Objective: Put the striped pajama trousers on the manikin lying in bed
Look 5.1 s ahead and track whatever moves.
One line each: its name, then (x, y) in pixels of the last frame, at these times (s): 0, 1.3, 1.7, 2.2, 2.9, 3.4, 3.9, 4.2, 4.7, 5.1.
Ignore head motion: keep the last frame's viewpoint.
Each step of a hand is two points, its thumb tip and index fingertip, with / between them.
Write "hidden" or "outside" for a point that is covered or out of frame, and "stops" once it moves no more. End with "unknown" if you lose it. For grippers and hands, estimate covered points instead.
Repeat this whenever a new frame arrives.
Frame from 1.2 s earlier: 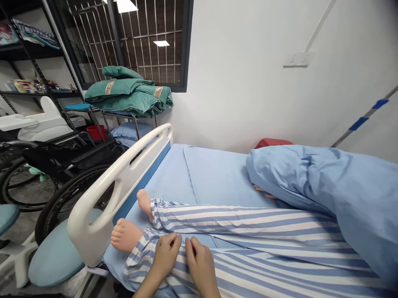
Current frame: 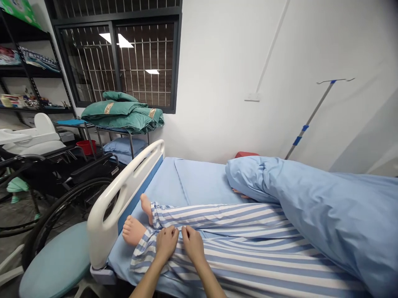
blue and white striped pajama trousers: (227, 243) (228, 240) (234, 245) (233, 245) (230, 245) (233, 246) (235, 245) (234, 246) (233, 244) (232, 243)
left hand: (175, 229)/(175, 236) (176, 222)/(178, 230) (178, 223)/(179, 231) (186, 220)/(186, 229) (188, 225)/(189, 233) (194, 218)/(193, 229) (195, 225)/(196, 236) (196, 229)/(198, 238) (203, 226)/(203, 236) (205, 226)/(204, 236)
right hand: (184, 227)/(183, 238) (179, 219)/(174, 227) (182, 225)/(177, 233) (189, 221)/(184, 231) (192, 224)/(187, 233) (198, 223)/(191, 233) (199, 225)/(195, 235) (200, 225)/(197, 236) (206, 226)/(202, 235) (209, 226)/(205, 236)

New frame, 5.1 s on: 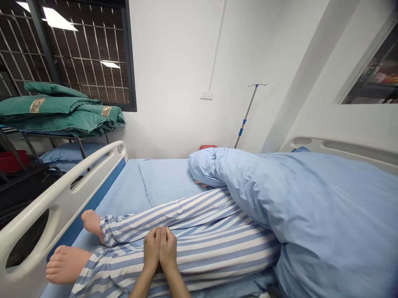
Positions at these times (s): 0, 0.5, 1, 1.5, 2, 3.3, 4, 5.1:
blue and white striped pajama trousers: (185, 236) (186, 242) (189, 244) (187, 244) (188, 242) (187, 245) (187, 242) (186, 241)
left hand: (161, 227)/(161, 237) (162, 229)/(164, 239) (168, 231)/(165, 242) (176, 227)/(177, 238) (176, 228)/(178, 238) (185, 228)/(187, 239) (190, 225)/(189, 237) (199, 230)/(200, 235)
right hand: (163, 226)/(160, 238) (165, 226)/(164, 239) (176, 224)/(175, 237) (180, 223)/(178, 235) (181, 225)/(178, 237) (188, 222)/(189, 234) (199, 227)/(198, 238) (205, 227)/(203, 236)

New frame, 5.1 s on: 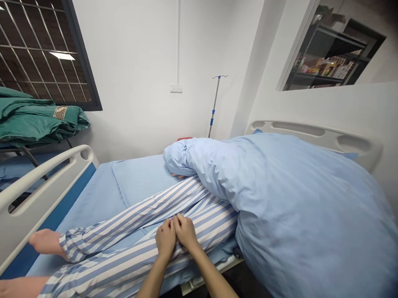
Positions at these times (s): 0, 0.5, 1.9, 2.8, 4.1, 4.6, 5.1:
blue and white striped pajama trousers: (158, 234) (158, 234) (158, 232) (158, 233) (158, 228) (157, 229) (160, 225)
left hand: (172, 221)/(173, 225) (177, 213)/(179, 222) (187, 206)/(186, 217) (188, 214)/(191, 222) (194, 208)/(198, 215) (197, 209)/(200, 217) (203, 197)/(206, 207)
right hand: (175, 216)/(174, 225) (181, 212)/(182, 222) (191, 209)/(190, 218) (191, 204)/(192, 215) (198, 200)/(200, 211) (201, 204)/(201, 213) (208, 199)/(205, 208)

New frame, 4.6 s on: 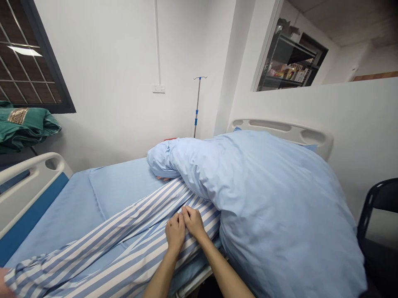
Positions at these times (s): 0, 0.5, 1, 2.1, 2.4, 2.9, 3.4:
blue and white striped pajama trousers: (136, 244) (138, 240) (139, 243) (146, 245) (145, 245) (137, 249) (130, 250)
left hand: (180, 215)/(183, 223) (185, 202)/(188, 212) (188, 210)/(192, 216) (51, 288)/outside (51, 294)/outside (47, 297)/(54, 297) (39, 294)/(51, 289)
right hand: (183, 209)/(184, 219) (190, 203)/(188, 213) (190, 199)/(194, 210) (195, 203)/(196, 211) (193, 203)/(195, 211) (61, 262)/(72, 275) (36, 293)/outside

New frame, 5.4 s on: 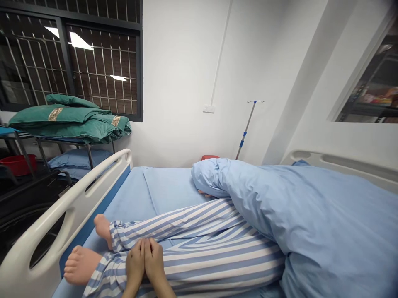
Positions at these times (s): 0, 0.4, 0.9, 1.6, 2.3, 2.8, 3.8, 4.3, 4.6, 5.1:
blue and white striped pajama trousers: (190, 248) (193, 248) (193, 248) (193, 248) (193, 248) (193, 248) (197, 247) (198, 245) (196, 244) (195, 247)
left hand: (145, 244)/(147, 245) (147, 245)/(149, 242) (155, 235)/(156, 244) (159, 239)/(163, 245) (165, 237)/(165, 247) (174, 235)/(175, 244) (178, 232)/(179, 246) (183, 230)/(188, 242) (183, 231)/(189, 238) (185, 232)/(190, 244)
right hand: (148, 241)/(145, 253) (150, 238)/(152, 248) (157, 239)/(159, 251) (164, 234)/(163, 246) (171, 236)/(173, 248) (176, 233)/(176, 244) (185, 233)/(185, 245) (188, 233)/(186, 244) (187, 232)/(186, 243) (189, 237)/(189, 249)

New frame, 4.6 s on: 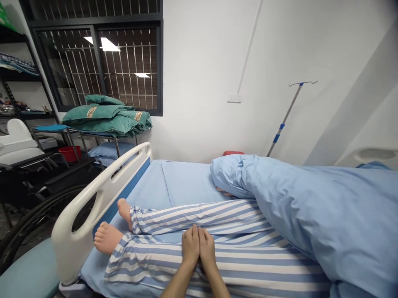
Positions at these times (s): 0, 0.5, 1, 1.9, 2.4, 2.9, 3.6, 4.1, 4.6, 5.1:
left hand: (196, 226)/(201, 234) (198, 227)/(202, 239) (211, 216)/(212, 232) (214, 237)/(215, 248) (233, 228)/(231, 239) (229, 237)/(232, 248) (235, 239)/(235, 250) (241, 239)/(243, 249) (240, 239)/(243, 250) (248, 242)/(249, 252)
right hand: (199, 227)/(198, 237) (201, 233)/(201, 244) (216, 227)/(217, 239) (221, 236)/(223, 249) (238, 234)/(234, 246) (235, 233)/(237, 247) (243, 238)/(239, 247) (249, 236)/(248, 249) (251, 231)/(250, 243) (258, 236)/(255, 248)

